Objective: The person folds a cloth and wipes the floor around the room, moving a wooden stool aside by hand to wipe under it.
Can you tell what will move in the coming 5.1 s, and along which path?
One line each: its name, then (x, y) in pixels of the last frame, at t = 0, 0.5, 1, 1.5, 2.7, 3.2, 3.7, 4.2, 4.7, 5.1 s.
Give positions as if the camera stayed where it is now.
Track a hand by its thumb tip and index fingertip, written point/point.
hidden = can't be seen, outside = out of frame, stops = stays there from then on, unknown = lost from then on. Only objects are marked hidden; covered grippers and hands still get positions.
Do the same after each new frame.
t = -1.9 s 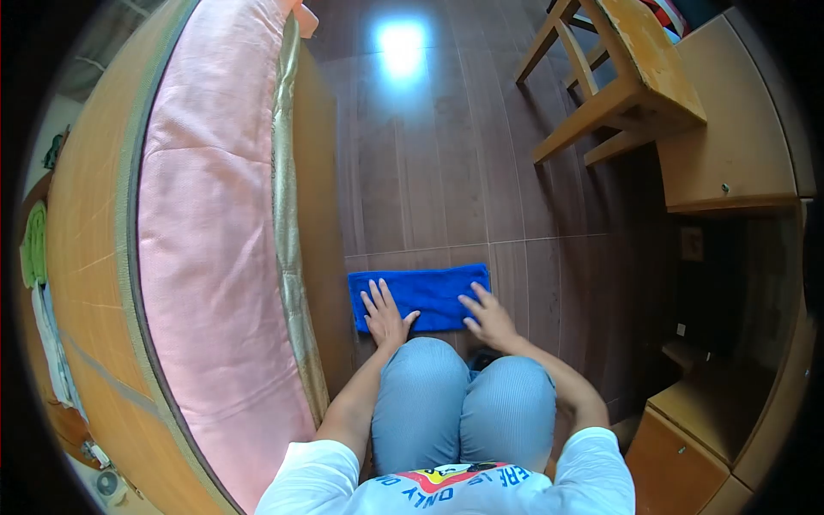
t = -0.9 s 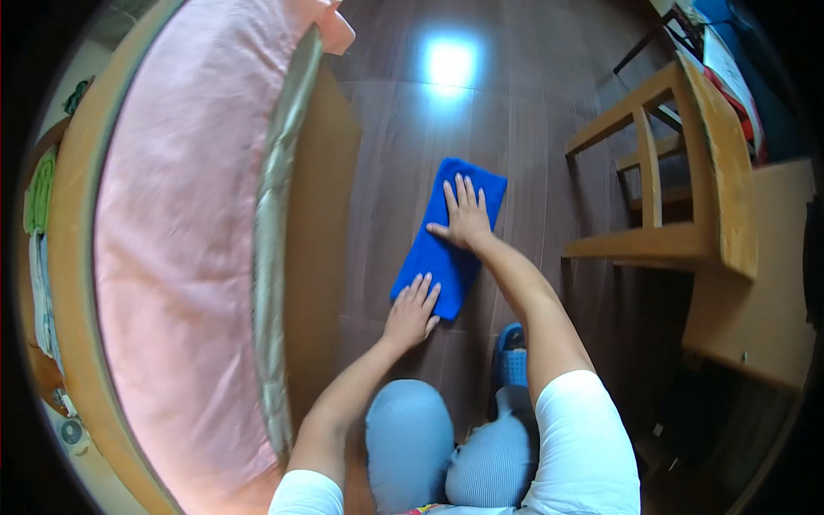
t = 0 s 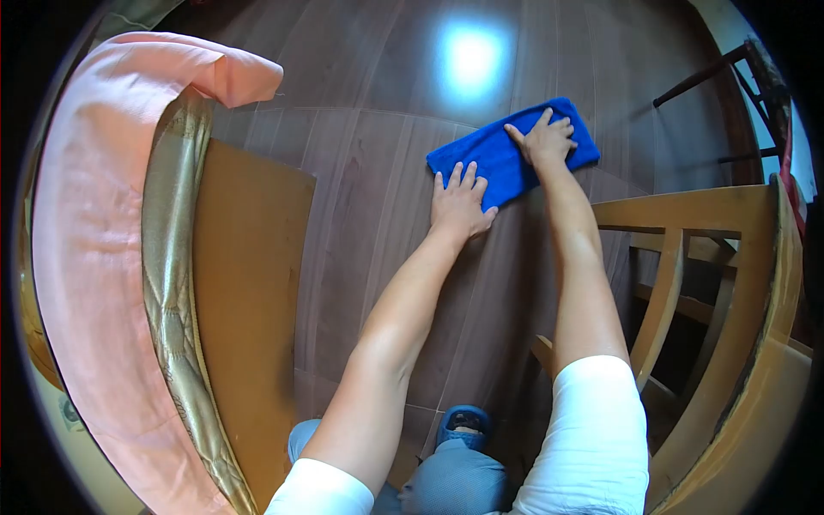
blue cloth: (510, 154) (425, 258) (390, 408) (416, 394) (580, 425) (616, 386) (636, 352) (622, 409) (605, 452) (587, 467)
left hand: (492, 211)/(480, 178) (383, 309)/(383, 276) (353, 434)/(357, 414) (390, 442)/(391, 420) (522, 443)/(554, 431) (485, 412)/(528, 383) stops
right hand: (506, 128)/(553, 109) (426, 235)/(475, 212) (389, 426)/(428, 400) (407, 390)/(433, 361) (590, 411)/(616, 405) (624, 369)/(646, 354) (652, 332)/(672, 320) unknown

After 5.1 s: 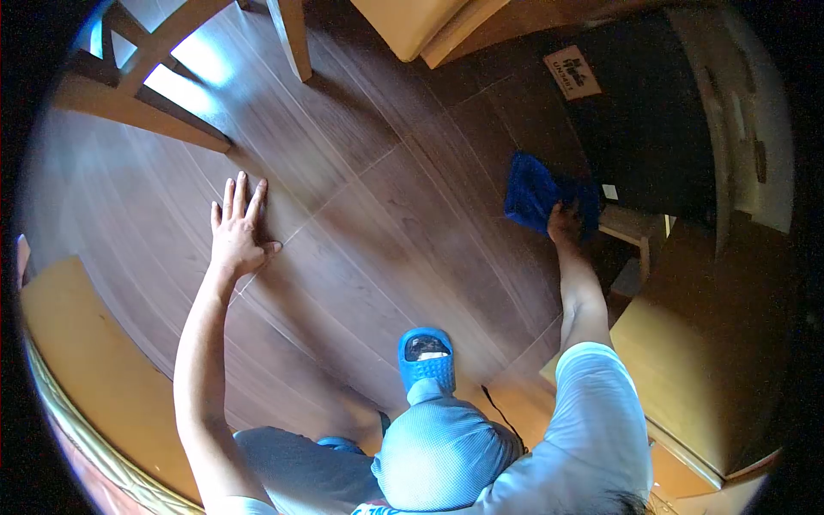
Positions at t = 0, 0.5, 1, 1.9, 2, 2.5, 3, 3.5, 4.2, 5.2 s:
blue cloth: (547, 197) (506, 261) (488, 265) (493, 268) (489, 274) (490, 276) (492, 280) (496, 288) (470, 246) (453, 365)
left hand: (270, 253)/(262, 180) (270, 248)/(262, 180) (272, 246)/(263, 182) (269, 240)/(265, 180) (270, 241)/(265, 181) (267, 241)/(264, 178) (449, 291)/(462, 273) (487, 300)/(483, 268) (456, 239)/(438, 201) (433, 398)/(426, 378)
right hand: (554, 202)/(576, 200) (497, 271)/(529, 278) (495, 271)/(525, 277) (510, 333)/(517, 299) (495, 349)/(507, 314) (498, 350)/(506, 313) (501, 346)/(508, 314) (498, 350)/(508, 320) (481, 304)/(482, 274) (467, 387)/(489, 361)

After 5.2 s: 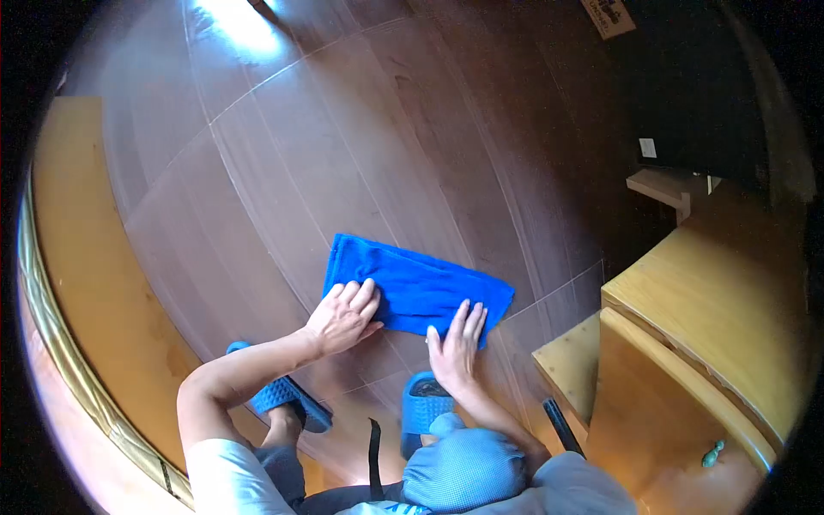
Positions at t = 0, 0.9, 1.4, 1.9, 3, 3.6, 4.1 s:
blue cloth: (417, 288) (574, 229) (605, 216) (627, 206) (508, 304) (512, 310) (462, 229)
left hand: (378, 325)/(376, 293) (388, 276)/(402, 235) (303, 269)/(305, 226) (286, 282)/(292, 236) (292, 282)/(288, 236) (494, 337)/(506, 306) (464, 212)/(477, 183)
right hand: (430, 329)/(468, 303) (595, 223)/(620, 214) (622, 200)/(634, 199) (641, 201)/(643, 207) (505, 307)/(512, 323) (492, 356)/(506, 344) (427, 299)/(435, 264)

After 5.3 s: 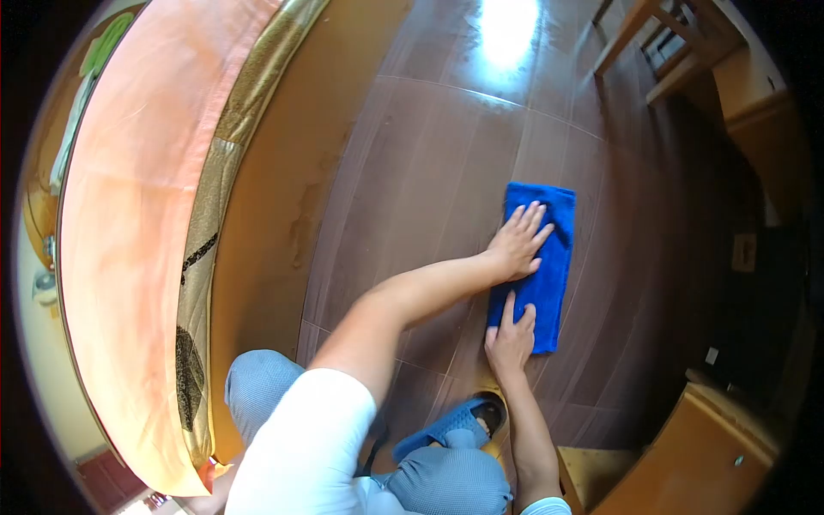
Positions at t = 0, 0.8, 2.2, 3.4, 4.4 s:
blue cloth: (536, 270) (433, 275) (380, 252) (368, 331) (398, 341)
left hand: (541, 261)/(551, 224) (422, 281)/(420, 237) (367, 272)/(343, 236) (315, 356)/(316, 344) (334, 348)/(336, 340)
right hand: (497, 327)/(514, 292) (436, 354)/(425, 322) (419, 319)/(395, 296) (424, 362)/(421, 353) (460, 323)/(459, 311)

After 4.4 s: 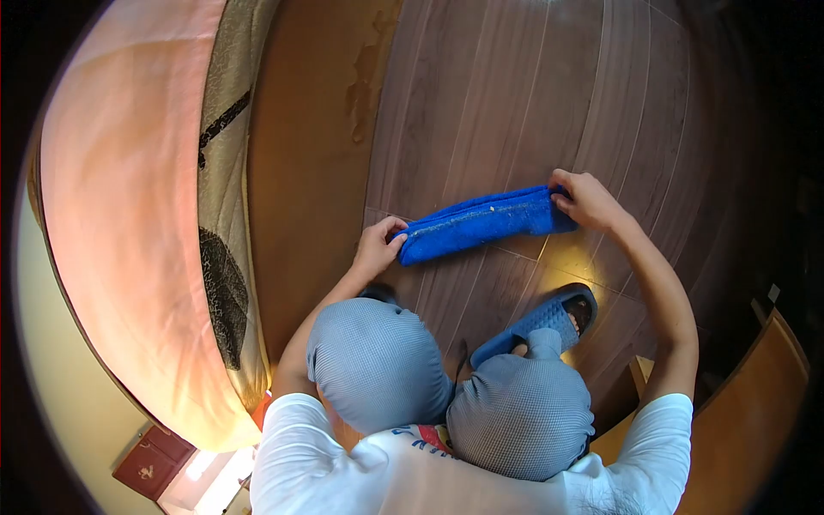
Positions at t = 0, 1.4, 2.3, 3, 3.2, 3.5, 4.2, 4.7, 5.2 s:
blue cloth: (483, 221) (484, 203) (584, 279) (539, 332) (553, 290) (502, 199) (478, 188) (461, 258) (435, 322)
left hand: (404, 237)/(406, 228) (449, 257)/(461, 248) (548, 325)/(567, 327) (520, 345)/(525, 345) (542, 299)/(547, 298) (442, 211)/(463, 199) (416, 252)/(426, 214) (405, 317)/(407, 287) (389, 364)/(394, 342)
right hand: (556, 198)/(553, 185) (502, 219)/(522, 190) (588, 317)/(629, 326) (520, 377)/(553, 386) (523, 357)/(556, 356) (516, 288)/(539, 268) (505, 269)/(509, 239) (488, 335)/(479, 310) (454, 388)/(450, 371)

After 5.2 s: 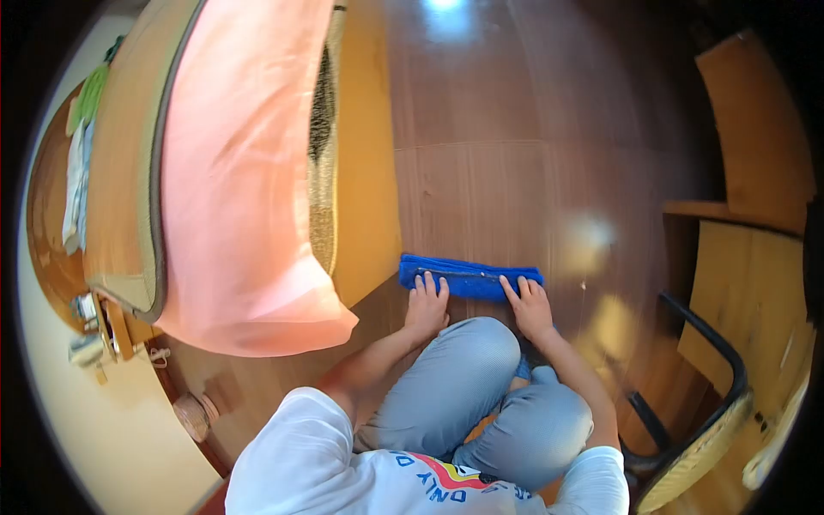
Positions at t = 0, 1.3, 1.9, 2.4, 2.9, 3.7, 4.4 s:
round black stool: (702, 431) (692, 454) (704, 430) (759, 290) outside hidden hidden
right hand: (518, 300)/(505, 277) (665, 500)/(671, 476) (681, 469)/(687, 444) (788, 345)/(785, 302) (711, 48)/(700, 34) (562, 354)/(564, 348) (522, 320)/(519, 308)

